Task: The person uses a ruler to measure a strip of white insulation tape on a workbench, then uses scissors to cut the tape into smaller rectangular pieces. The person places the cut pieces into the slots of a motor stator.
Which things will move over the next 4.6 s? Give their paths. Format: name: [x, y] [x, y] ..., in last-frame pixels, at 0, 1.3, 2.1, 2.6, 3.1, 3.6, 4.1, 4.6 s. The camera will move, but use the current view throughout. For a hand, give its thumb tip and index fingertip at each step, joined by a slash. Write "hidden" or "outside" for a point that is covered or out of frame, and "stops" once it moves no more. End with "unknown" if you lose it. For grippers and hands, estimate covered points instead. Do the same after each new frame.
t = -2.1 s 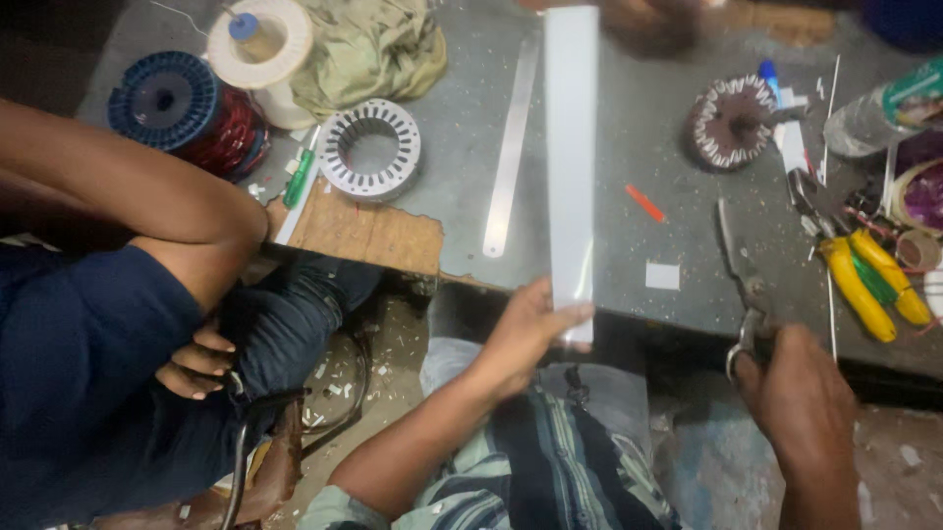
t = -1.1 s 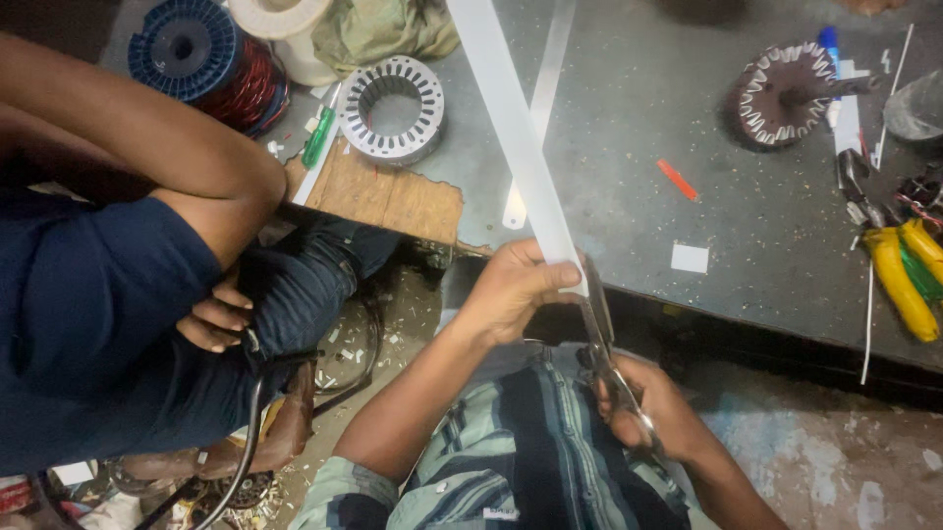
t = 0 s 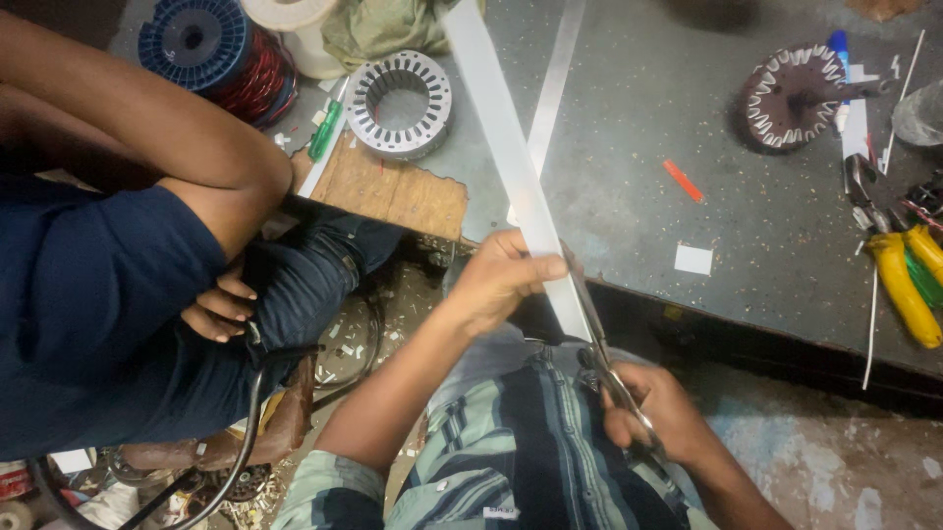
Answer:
long white insulation strip: [519, 169] [510, 159] [511, 188] [522, 229] [526, 248] [553, 279] [575, 317] [590, 341]
large metal scissors: [603, 356] [596, 355] [595, 353] [598, 358] [609, 352] [629, 340] [627, 336] [626, 325]
thin white insulation sliver: hidden hidden hidden hidden hidden hidden [639, 434] [632, 364]
left hand: [557, 258]/[564, 252] [556, 269]/[561, 257] [541, 250]/[548, 241] [530, 236]/[540, 230] [519, 214]/[531, 208] [525, 222]/[537, 213] [530, 234]/[543, 221] [540, 235]/[552, 225]
right hand: [606, 419]/[613, 410] [580, 406]/[599, 392] [576, 400]/[585, 388] [586, 413]/[577, 373] [593, 415]/[589, 368] [608, 406]/[616, 375] [613, 396]/[613, 369] [617, 393]/[623, 376]

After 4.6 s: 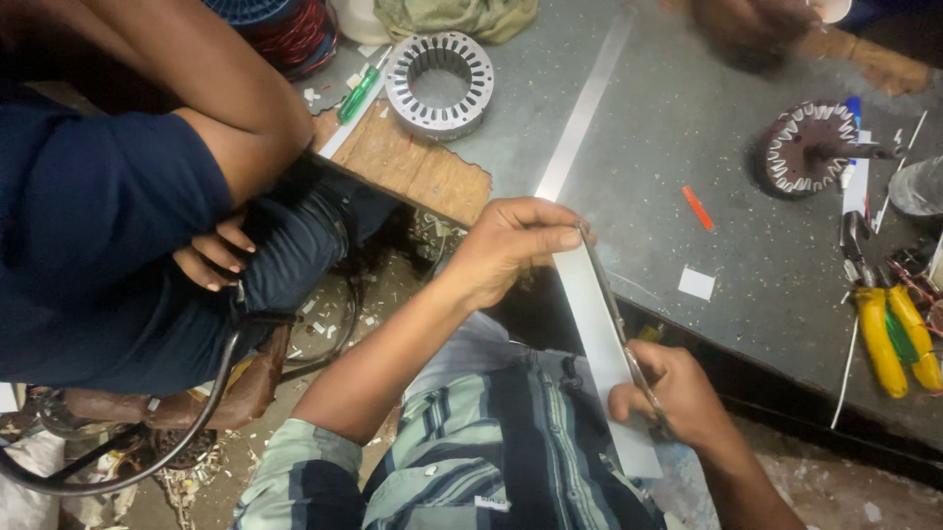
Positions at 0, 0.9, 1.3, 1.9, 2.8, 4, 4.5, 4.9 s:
long white insulation strip: [604, 346] [607, 338] [564, 268] [482, 134] [565, 179] [649, 269] [725, 269] [692, 269]
large metal scissors: [625, 339] [792, 287] [792, 287] [792, 287] [792, 287] [771, 353] [586, 375] [575, 342]
thin white insulation sliver: [641, 373] [640, 272] [640, 272] [640, 272] [640, 272] hidden hidden hidden
left hand: [572, 235]/[583, 228] [627, 326]/[631, 315] [621, 335]/[618, 328] [380, 175]/[385, 174] [532, 278]/[536, 279] [561, 289]/[561, 264] [581, 259]/[586, 243] [578, 257]/[581, 240]
right hand: [609, 402]/[615, 387] [644, 344]/[649, 331] [631, 347]/[643, 340] [778, 354]/[790, 348] [670, 350]/[690, 332] [741, 400]/[773, 388] [580, 419]/[584, 413] [558, 386]/[564, 379]

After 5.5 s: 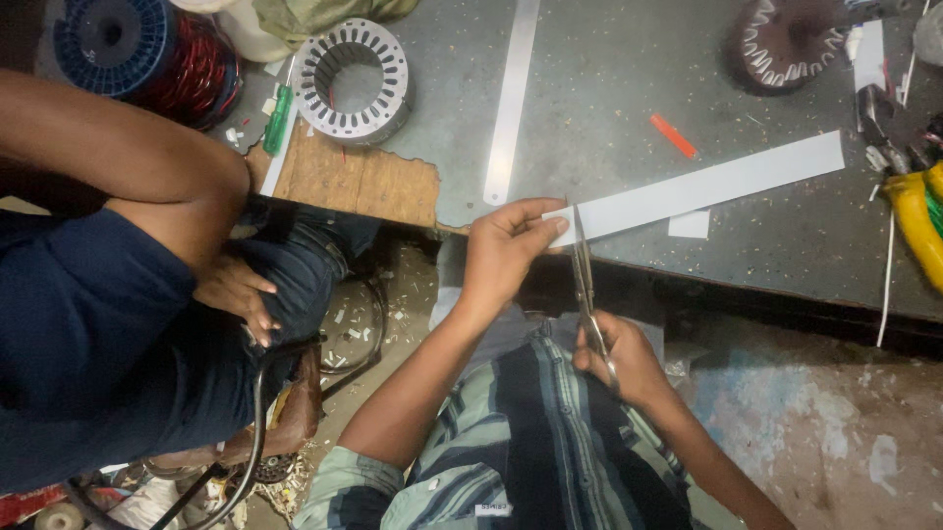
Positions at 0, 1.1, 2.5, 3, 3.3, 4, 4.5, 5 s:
long white insulation strip: [700, 188] [713, 169] stops
large metal scissors: [586, 302] [694, 261] [766, 204] stops
silver slotted motor stator: [352, 81] [352, 81] [352, 81] [385, 81] [455, 147] [513, 207] [504, 203] [502, 204]
small creased white insulation piece: hidden [550, 220] [560, 244] [570, 232] [566, 224] [546, 222] stops
left hand: [559, 222]/[562, 205] [556, 228]/[552, 200] [536, 249]/[538, 220] [433, 138]/[408, 101] [451, 177]/[449, 151] [488, 228]/[500, 202] [468, 219]/[483, 197] [462, 215]/[478, 198]
right hand: [575, 354]/[584, 347] [677, 335]/[707, 303] [580, 254]/[576, 237] [587, 246]/[585, 231] [582, 239]/[581, 223] [553, 235]/[557, 217] [563, 227]/[567, 219] [559, 235]/[569, 210]

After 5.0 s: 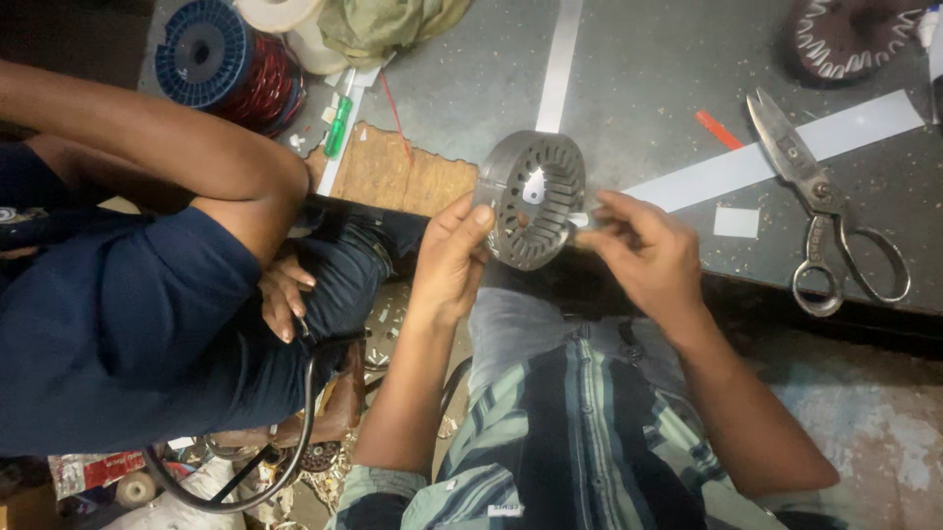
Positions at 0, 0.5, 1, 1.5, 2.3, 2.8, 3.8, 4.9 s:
silver slotted motor stator: [530, 199] [534, 201] [534, 199] [551, 206] [564, 208] [576, 204] [494, 136] [487, 140]
small creased white insulation piece: [579, 219] [573, 220] [571, 217] hidden hidden hidden hidden [566, 250]
left hand: [488, 208]/[506, 192] [491, 208]/[509, 192] [494, 208]/[511, 193] [538, 232]/[541, 204] [550, 239]/[523, 174] [567, 230]/[542, 174] [491, 146]/[490, 126] [561, 252]/[567, 221]
right hand: [586, 229]/[597, 204] [585, 224]/[585, 211] [583, 223]/[586, 212] [588, 237]/[588, 217] [590, 242]/[588, 226] [595, 233]/[605, 223] [560, 237]/[569, 222] [811, 267]/[822, 254]

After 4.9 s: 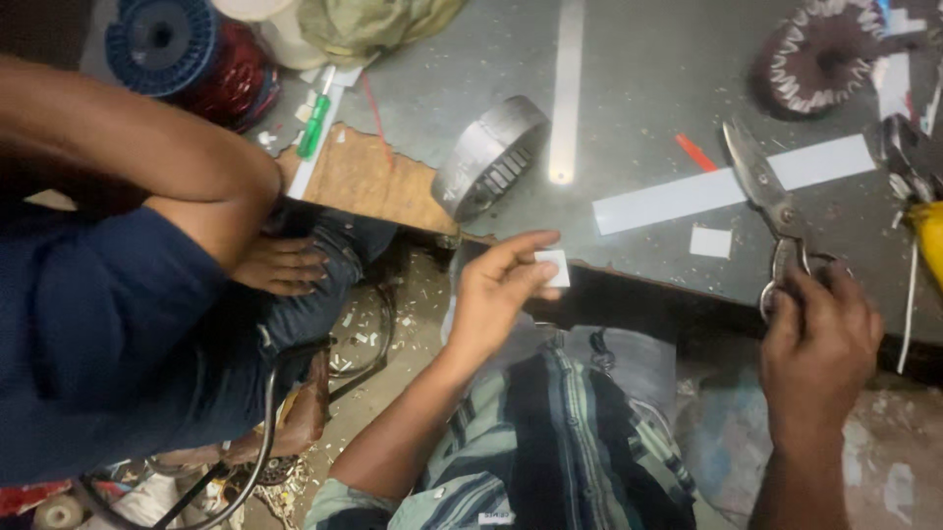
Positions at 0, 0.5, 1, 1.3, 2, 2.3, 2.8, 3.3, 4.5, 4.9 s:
long white insulation strip: [729, 187] [729, 187] [729, 187] [681, 208] [673, 203] [717, 219] [694, 212] [698, 192] [690, 220] [698, 197]
large metal scissors: [787, 228] [698, 319] [674, 172] [598, 245] [658, 347] [617, 332] [609, 328] [659, 203] [613, 325] [646, 309]
small creased white insulation piece: [553, 268] [584, 250] [585, 293] [558, 268] [567, 258] [583, 262] [574, 264] [569, 263] [581, 258] [567, 243]
left hand: [548, 270]/[553, 240] [582, 250]/[587, 226] [575, 292]/[575, 282] [547, 276]/[547, 272] [556, 268]/[556, 260] [568, 270]/[568, 266] [565, 272]/[563, 268] [558, 269]/[559, 255] [570, 263]/[570, 260] [559, 250]/[545, 220]
right hand: [776, 292]/[786, 280] [658, 361]/[660, 361] [644, 232]/[662, 215] [602, 272]/[618, 257] [626, 372]/[632, 370] [611, 390]/[616, 376] [597, 381]/[610, 381] [622, 249]/[641, 245] [607, 376]/[616, 375] [616, 355]/[623, 348]

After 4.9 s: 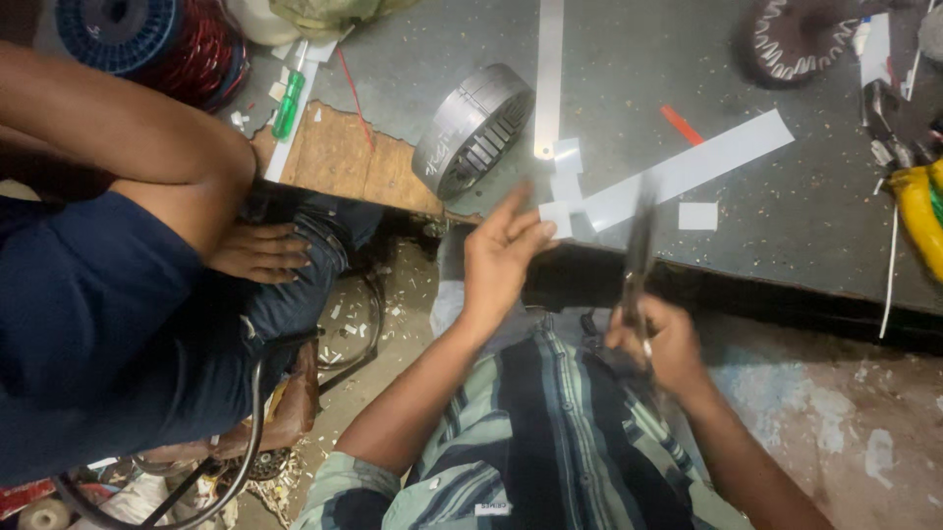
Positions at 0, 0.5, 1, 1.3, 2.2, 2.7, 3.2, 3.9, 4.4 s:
long white insulation strip: [690, 169] [655, 186] [692, 190] [689, 202] [651, 192] [669, 198] [668, 204] [646, 203] [638, 203]
large metal scissors: [635, 287] [608, 215] [624, 324] [610, 307] [616, 205] [633, 329] [603, 309] [620, 211] [636, 323]
small creased white insulation piece: [556, 219] [568, 245] [572, 232] [584, 238] [570, 250] [571, 234] [574, 238] [569, 255] [563, 234]
small white insulation rectangle: [567, 191] [572, 153] [572, 153] [572, 153] hidden hidden hidden hidden hidden
left hand: [547, 227]/[532, 196] [559, 255]/[559, 249] [558, 240]/[559, 236] [572, 247]/[571, 246] [559, 254]/[559, 249] [560, 241]/[560, 236] [564, 245]/[561, 242] [558, 256]/[561, 248] [552, 244]/[552, 239]
right hand: [606, 333]/[613, 327] [594, 251]/[610, 238] [611, 364]/[616, 351] [600, 358]/[608, 353] [597, 240]/[616, 224] [620, 367]/[627, 360] [602, 358]/[605, 355] [600, 242]/[622, 227] [616, 348]/[623, 343]

